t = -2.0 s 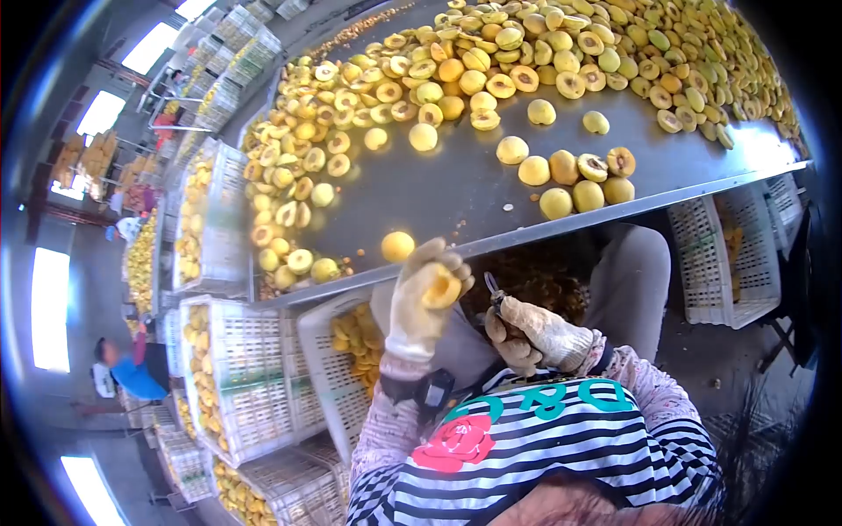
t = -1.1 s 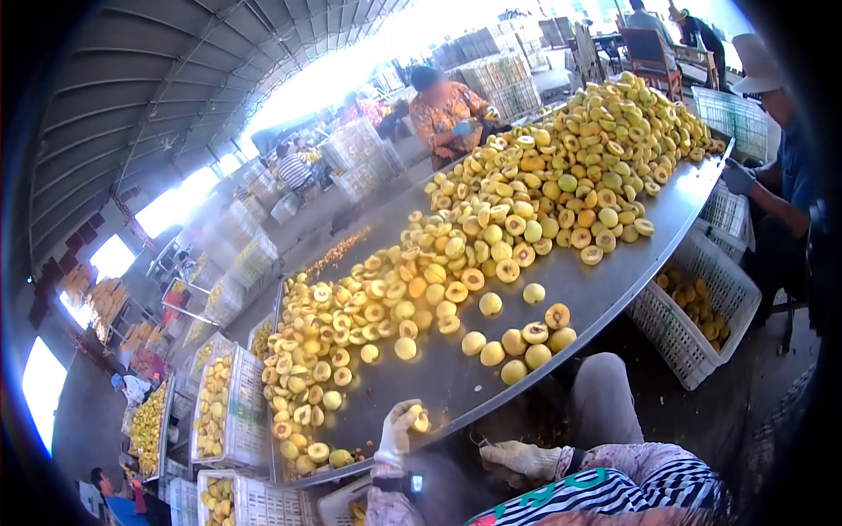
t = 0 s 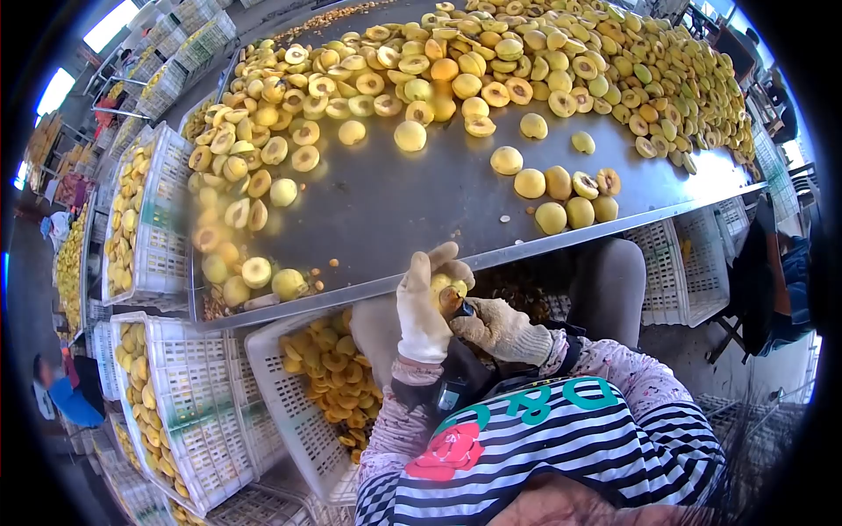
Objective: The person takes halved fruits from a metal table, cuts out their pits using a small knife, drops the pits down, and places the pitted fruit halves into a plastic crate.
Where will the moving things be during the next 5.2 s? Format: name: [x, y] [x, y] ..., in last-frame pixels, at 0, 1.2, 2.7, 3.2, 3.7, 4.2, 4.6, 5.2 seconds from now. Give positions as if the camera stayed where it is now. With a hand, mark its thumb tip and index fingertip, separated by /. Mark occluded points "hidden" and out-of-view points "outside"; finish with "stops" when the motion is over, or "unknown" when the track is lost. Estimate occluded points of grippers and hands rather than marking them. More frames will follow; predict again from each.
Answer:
small pitting knife: [462, 308] [600, 248] [488, 325] [520, 310] [509, 326] [509, 318] [580, 259] [536, 292]
yellow peach half: [507, 160] [507, 158] [485, 303] [500, 289] [494, 306] [379, 318] hidden hidden
yellow peach half: [529, 183] [529, 183] [529, 183] [529, 183] [529, 183] [529, 183] [529, 183] [519, 276]
left hand: [421, 255]/[453, 251] [522, 179]/[534, 160] [484, 281]/[502, 272] [491, 256]/[508, 249] [493, 276]/[513, 266] [408, 309]/[402, 303] [546, 199]/[565, 176] [520, 245]/[536, 251]
right hand: [452, 322]/[455, 318] [596, 263]/[590, 287] [480, 341]/[476, 346] [536, 298]/[549, 333] [510, 335]/[515, 366] [514, 330]/[516, 355] [572, 272]/[570, 295] [535, 301]/[516, 318]

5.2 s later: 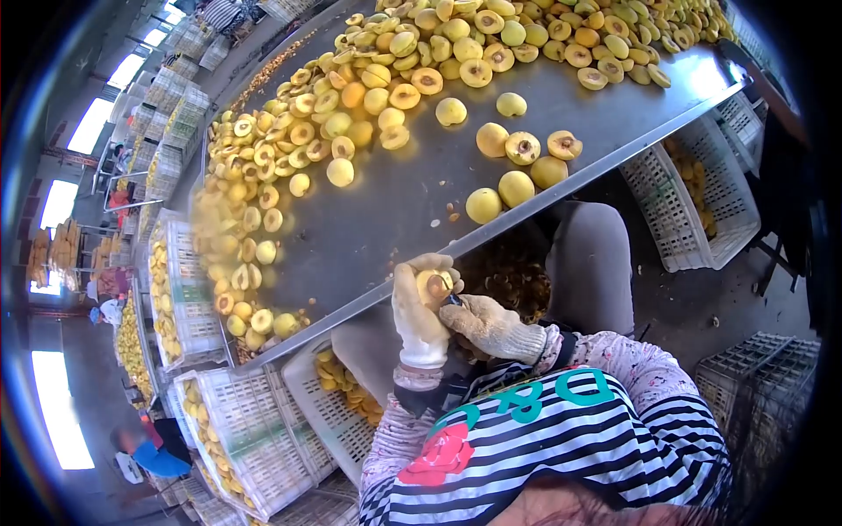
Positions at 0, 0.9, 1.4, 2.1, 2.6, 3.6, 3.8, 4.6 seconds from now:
small pitting knife: [453, 299] [415, 324] [428, 329] [397, 350] [400, 337] [546, 239] [527, 246] [419, 328]
yellow peach half: [434, 285] [400, 304] [413, 312] [393, 324] [395, 316] hidden hidden hidden
yellow peach half: [483, 205] [483, 205] [483, 205] [483, 205] [483, 205] [488, 202] [459, 210] [408, 309]
left hand: [401, 267]/[434, 262] [360, 295]/[369, 271] [387, 297]/[408, 278] [362, 313]/[369, 297] [355, 297]/[362, 279] [499, 206]/[486, 186] [469, 216]/[455, 195] [364, 296]/[401, 292]
right hand: [442, 311]/[443, 326] [401, 340]/[407, 343] [409, 347]/[433, 347] [396, 354]/[421, 377] [412, 324]/[427, 362] [544, 257]/[533, 290] [527, 268]/[523, 297] [402, 345]/[419, 350]

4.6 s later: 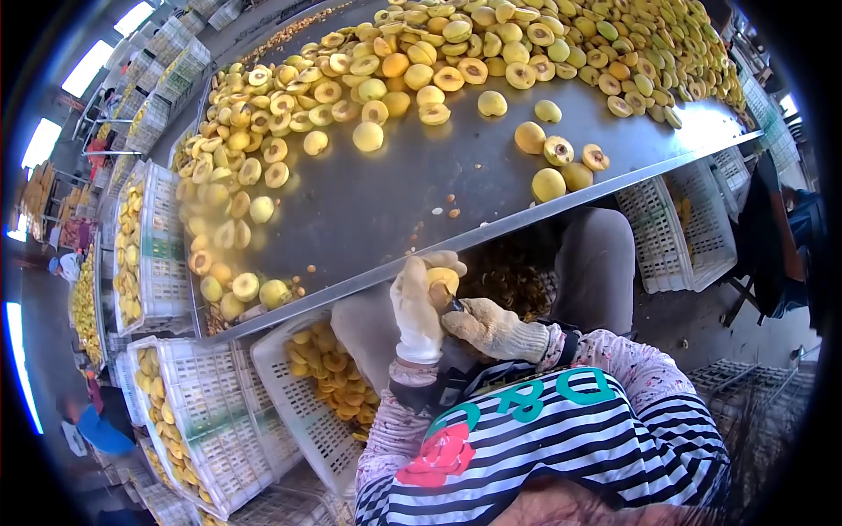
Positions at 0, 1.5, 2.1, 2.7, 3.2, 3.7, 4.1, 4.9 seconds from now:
small pitting knife: [455, 304] [600, 233] [474, 296] [457, 301] [465, 298] [460, 316] [445, 316] [558, 233]
orange-yellow peach half: [529, 137] [529, 137] [529, 137] [529, 137] [529, 137] [529, 137] [529, 137] [499, 160]
yellow peach half: [549, 184] [519, 186] [447, 273] [436, 285] [450, 275] [460, 294] [352, 324] hidden
left hand: [413, 257]/[448, 260] [542, 199]/[529, 177] [415, 251]/[444, 246] [418, 264]/[436, 265] [443, 228]/[464, 217] [443, 262]/[466, 244] [355, 316]/[350, 295] [520, 172]/[515, 153]
right hand: [440, 319]/[447, 329] [598, 245]/[588, 278] [465, 306]/[463, 323] [444, 317]/[449, 312] [457, 312]/[457, 320] [462, 318]/[482, 351] [450, 326]/[471, 351] [554, 248]/[550, 274]

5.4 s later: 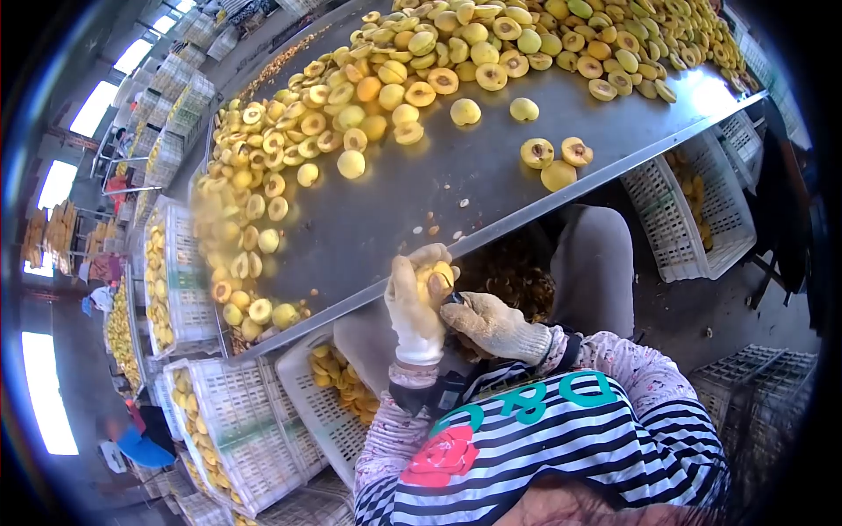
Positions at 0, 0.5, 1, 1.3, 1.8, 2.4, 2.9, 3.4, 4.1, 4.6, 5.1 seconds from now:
small pitting knife: [453, 296] [426, 328] [435, 333] [441, 328] [436, 328] [411, 352] [494, 269] [559, 230] [450, 296] [427, 314] [437, 316]
orange-yellow peach half: [435, 279] [403, 303] [419, 305] [432, 302] [431, 306] [399, 327] hidden hidden hidden hidden hidden
peach half with dark pit: [537, 153] [537, 153] [537, 153] [537, 153] [537, 153] [537, 153] [537, 153] [528, 171] [431, 291] [407, 299] [425, 297]
left hand: [401, 261]/[437, 256] [367, 323]/[397, 288] [383, 310]/[403, 274] [407, 292]/[420, 257] [411, 296]/[422, 268] [358, 297]/[368, 273] [435, 224]/[435, 197] [539, 175]/[529, 154] [434, 296]/[432, 269] [365, 284]/[394, 272] [395, 276]/[402, 252]
right hand: [443, 310]/[448, 325] [409, 345]/[412, 345] [415, 353]/[418, 343] [423, 346]/[426, 347] [423, 337]/[448, 356] [428, 359]/[449, 384] [489, 286]/[494, 309] [552, 245]/[547, 269] [441, 321]/[435, 299] [412, 328]/[424, 334] [432, 330]/[445, 354]

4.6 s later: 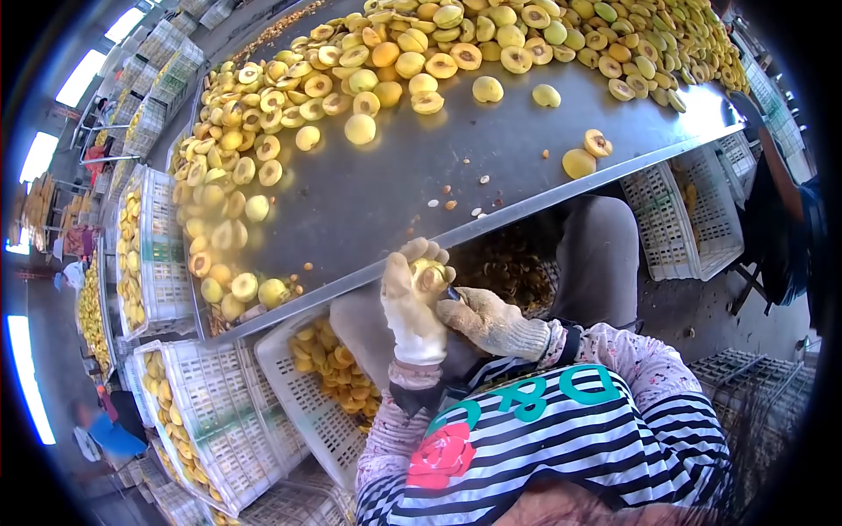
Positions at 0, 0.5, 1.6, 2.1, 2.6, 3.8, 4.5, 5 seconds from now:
small pitting knife: [451, 293] [471, 295] [494, 259] [623, 222] [545, 249] [489, 305] [673, 225] [603, 227]
peach half with dark pit: [429, 276] [458, 273] hidden hidden hidden hidden hidden hidden
peach half with reddish pit: [597, 143] [597, 143] [597, 143] [597, 143] [597, 143] [597, 143] [597, 143] [585, 208]
yellow peach half: [579, 163] [579, 163] [579, 163] [578, 168] [498, 217] [451, 270] hidden hidden
left hand: [388, 255]/[419, 244] [431, 247]/[442, 220] [395, 279]/[396, 256] [583, 169]/[589, 157] [499, 191]/[521, 186] [431, 231]/[462, 245] [608, 129]/[615, 110] [592, 179]/[601, 179]
right hand: [438, 308]/[444, 316] [467, 310]/[478, 337] [493, 281]/[498, 303] [619, 246]/[606, 271] [545, 273]/[552, 298] [510, 299]/[530, 332] [679, 270]/[649, 250] [603, 243]/[585, 262]

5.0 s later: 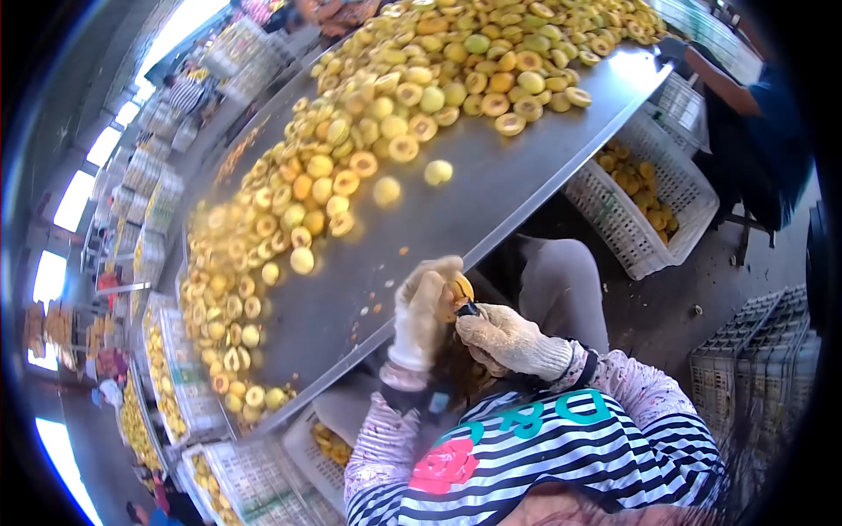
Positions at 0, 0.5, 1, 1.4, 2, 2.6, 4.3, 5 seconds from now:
small pitting knife: [466, 306] [391, 373] [377, 385] [376, 388] [381, 395] [389, 397] [336, 373] [262, 429]
peach half with reddish pit: [457, 289] [373, 358] [369, 367] [380, 364] [376, 370] [387, 372] hidden hidden
left hand: [435, 274]/[451, 264] [336, 336]/[362, 322] [338, 362]/[337, 336] [355, 345]/[372, 325] [361, 351]/[379, 335] [379, 353]/[407, 343] [320, 438]/[312, 443] [392, 468]/[391, 464]
right hand: [460, 325]/[460, 340] [378, 390]/[392, 393] [382, 395]/[389, 415] [382, 387]/[407, 413] [383, 392]/[406, 416] [392, 396]/[419, 420] [337, 390]/[343, 384] [280, 452]/[268, 455]

